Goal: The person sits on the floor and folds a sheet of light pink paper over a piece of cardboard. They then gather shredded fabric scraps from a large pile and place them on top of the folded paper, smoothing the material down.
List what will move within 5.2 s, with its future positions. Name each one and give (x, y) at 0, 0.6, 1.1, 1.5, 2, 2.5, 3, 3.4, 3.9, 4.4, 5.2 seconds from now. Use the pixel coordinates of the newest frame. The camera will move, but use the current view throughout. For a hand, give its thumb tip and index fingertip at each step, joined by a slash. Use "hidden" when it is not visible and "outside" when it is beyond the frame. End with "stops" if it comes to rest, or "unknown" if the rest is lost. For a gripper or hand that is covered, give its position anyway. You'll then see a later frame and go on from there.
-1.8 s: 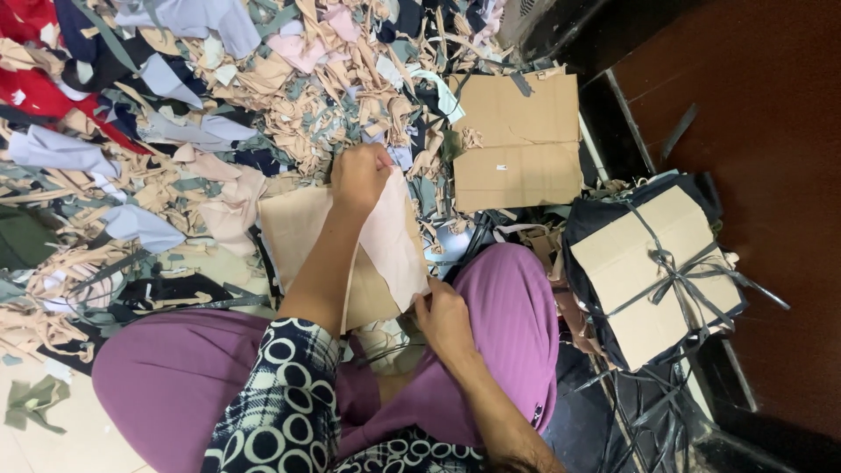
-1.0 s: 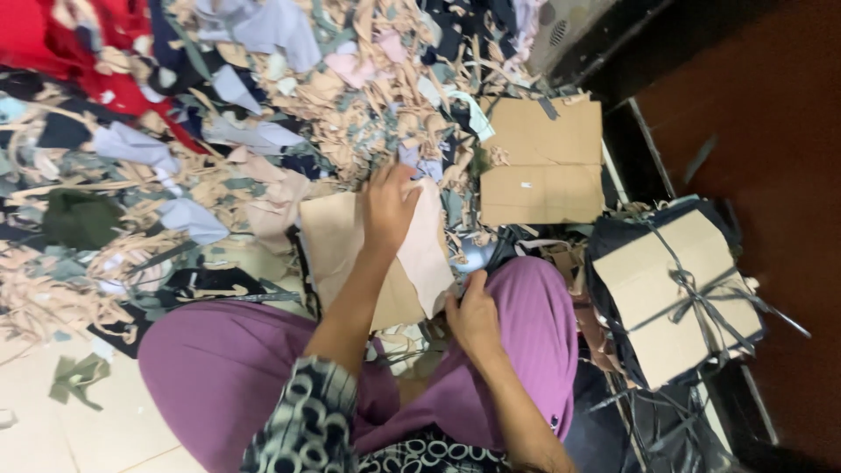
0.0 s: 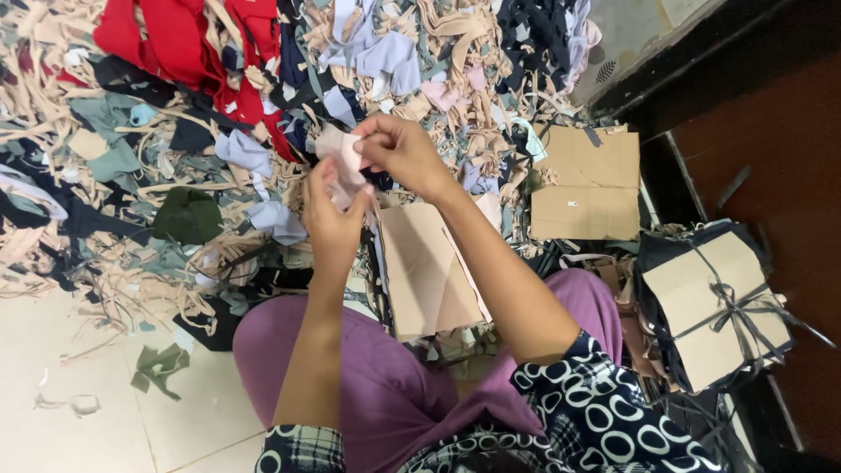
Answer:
light pink fabric piece: (343, 164) (335, 189) (463, 220) (474, 264) (476, 252) (472, 257) (465, 254) (467, 255) (475, 240) (478, 241) (474, 252)
left hand: (365, 189)/(327, 159) (317, 185)/(325, 181) (474, 224)/(457, 201) (464, 224)/(464, 215) (458, 210)/(472, 198) (450, 204)/(453, 196) (441, 219)/(440, 216) (446, 208)/(445, 205) (467, 284)/(449, 268) (463, 295)/(466, 285) (439, 310)/(448, 309)
right hand: (356, 150)/(351, 138) (363, 168)/(369, 152) (484, 199)/(471, 179) (479, 283)/(475, 281) (485, 287)/(479, 272) (482, 287)/(486, 287) (480, 215)/(484, 204) (476, 206)/(474, 197) (495, 275)/(497, 262) (479, 294)/(485, 278) (498, 293)/(499, 291)

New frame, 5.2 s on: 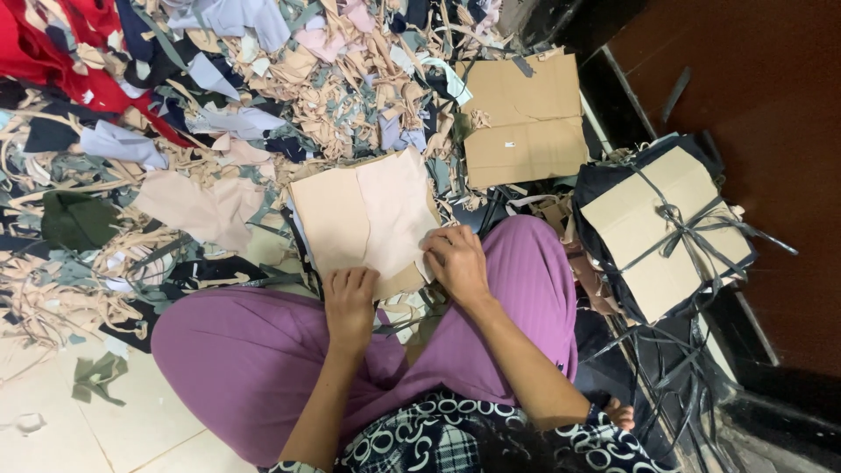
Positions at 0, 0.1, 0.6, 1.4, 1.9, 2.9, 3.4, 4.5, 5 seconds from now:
light pink fabric piece: (226, 212) (226, 212) (226, 212) (217, 210) (237, 223) (396, 229) stops
left hand: (365, 280)/(374, 278) (365, 280)/(372, 278) (347, 277)/(353, 263) (222, 231)/(207, 239) (189, 210)/(219, 201) (368, 284)/(373, 272) (376, 292)/(377, 283) (399, 250)/(382, 211) (400, 248)/(380, 208)
right hand: (426, 253)/(426, 251) (426, 254)/(424, 252) (417, 243)/(411, 241) (249, 194)/(250, 190) (282, 213)/(286, 197) (427, 268)/(428, 247) (427, 269)/(430, 248) (429, 221)/(438, 210) (425, 222)/(436, 211)

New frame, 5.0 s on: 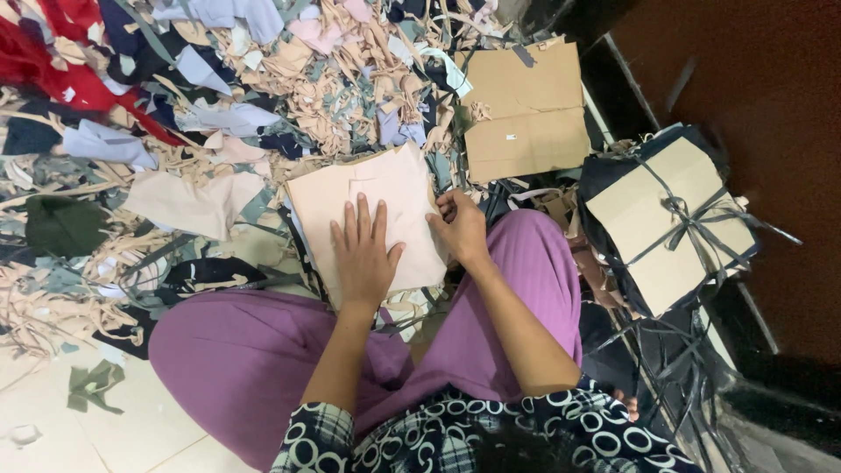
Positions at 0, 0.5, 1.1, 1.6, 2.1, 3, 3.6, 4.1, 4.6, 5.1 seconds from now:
light pink fabric piece: (399, 226) (380, 253) stops
large bunch of beige fabric shreds: (343, 124) (334, 101) (326, 41) outside (361, 206) (364, 200) (369, 201) (375, 198) (360, 191) (353, 199)
left hand: (403, 242)/(382, 202) (312, 154)/(288, 117) (308, 75)/(307, 94) outside/(331, 13) (343, 212)/(325, 195) (360, 210)/(344, 193) (347, 211)/(329, 190) (348, 203)/(339, 193) (343, 191)/(323, 188) (315, 202)/(315, 192)
right hand: (428, 215)/(439, 204) (321, 135)/(304, 78) (334, 37)/outside outside (376, 210)/(362, 173) (392, 198)/(382, 167) (393, 179)/(385, 162) (407, 162)/(396, 151) (382, 159)/(369, 144) (377, 178)/(372, 170)

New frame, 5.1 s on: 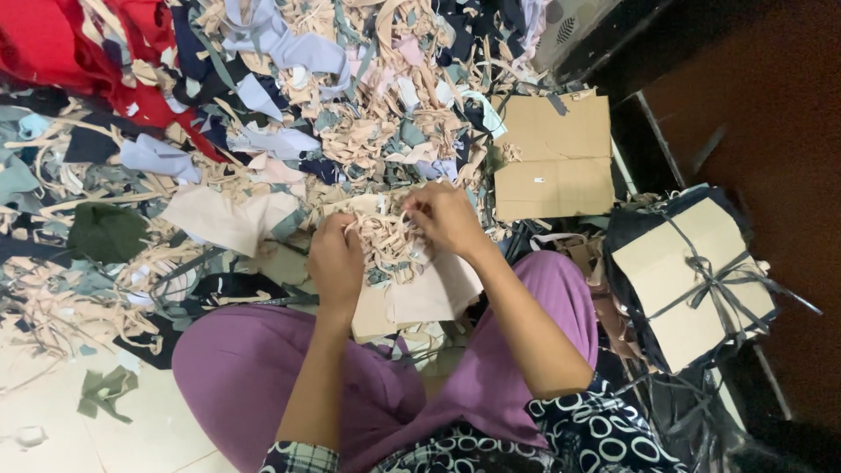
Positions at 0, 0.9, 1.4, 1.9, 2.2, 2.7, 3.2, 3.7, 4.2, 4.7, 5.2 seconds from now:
large bunch of beige fabric shreds: (386, 234) (365, 231) (362, 233) (379, 228) (390, 232) (387, 227) (387, 234) (392, 223) (388, 227) (395, 232) (389, 244)
left hand: (349, 233)/(351, 224) (334, 235)/(327, 217) (339, 243)/(325, 219) (368, 263)/(343, 243) (373, 271)/(360, 258) (399, 248)/(385, 243) (404, 282)/(395, 272) (412, 267)/(411, 238) (418, 276)/(415, 254) (414, 246)/(403, 209) (350, 247)/(324, 237)
right hand: (411, 215)/(406, 207) (357, 225)/(356, 215) (366, 225)/(363, 215) (385, 262)/(385, 244) (396, 290)/(394, 284) (408, 239)/(406, 226) (433, 237)/(435, 221) (438, 263)/(430, 254) (436, 201)/(438, 196) (417, 205)/(413, 192) (402, 229)/(406, 217)

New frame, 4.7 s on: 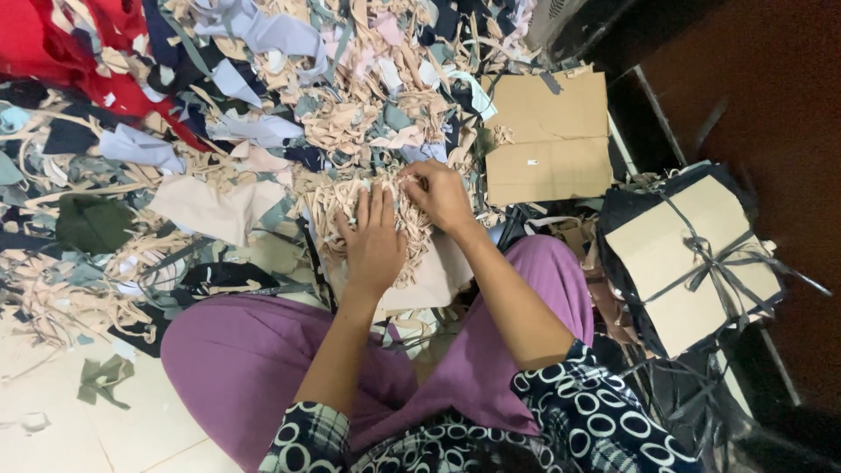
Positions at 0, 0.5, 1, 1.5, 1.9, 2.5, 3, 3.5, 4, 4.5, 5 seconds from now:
large bunch of beige fabric shreds: (381, 217) (374, 230) (361, 235) (356, 230) (363, 227) (373, 219) (378, 224) (375, 232) (367, 232) (351, 243) (383, 241)
small bunch of beige fabric shreds: hidden hidden hidden hidden hidden hidden hidden hidden hidden (353, 139) (332, 136)
left hand: (401, 231)/(389, 193) (336, 233)/(309, 223) (323, 244)/(314, 232) (320, 222)/(318, 214) (328, 216)/(325, 203) (375, 256)/(359, 247) (383, 273)/(374, 261) (374, 284)/(365, 280) (380, 292)/(368, 280) (346, 296)/(327, 265) (337, 159)/(313, 132)
right hand: (403, 188)/(399, 175) (387, 214)/(391, 201) (385, 209)/(389, 205) (360, 204)/(358, 196) (372, 196)/(362, 190) (394, 241)/(386, 230) (406, 266)/(397, 256) (410, 275)/(404, 254) (401, 251)/(398, 234) (390, 242)/(389, 226) (352, 148)/(339, 121)

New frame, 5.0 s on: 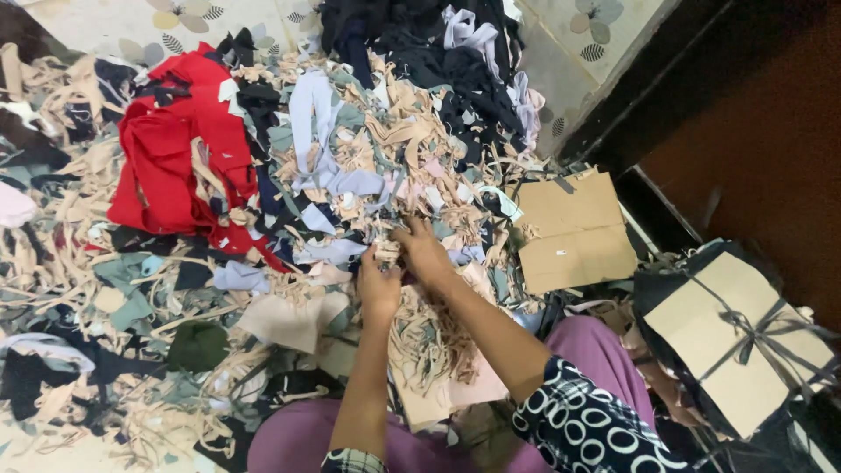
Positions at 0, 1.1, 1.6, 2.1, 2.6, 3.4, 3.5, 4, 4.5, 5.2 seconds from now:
small bunch of beige fabric shreds: (389, 248) (467, 308) (459, 375) (462, 372) (466, 371) (458, 381) (459, 381) (462, 383) (452, 377) (457, 371)
long beige fabric strip: hidden (380, 264) (380, 264) (380, 264) (380, 264) (380, 264) (380, 264) (380, 264) (385, 269) (338, 250)
left hand: (394, 266)/(373, 246) (422, 333)/(436, 320) (462, 390)/(442, 363) (465, 389)/(452, 370) (465, 392)/(454, 380) (456, 395)/(454, 393) (456, 394)/(453, 392) (460, 394)/(453, 392) (400, 312)/(390, 307) (330, 267)/(323, 251)
right hand: (404, 255)/(393, 235) (481, 314)/(471, 289) (468, 371)/(462, 350) (484, 367)/(478, 347) (491, 365)/(490, 359) (473, 412)/(472, 389) (474, 397)/(473, 386) (476, 403)/(475, 383) (478, 379)/(471, 364) (492, 359)/(482, 344)

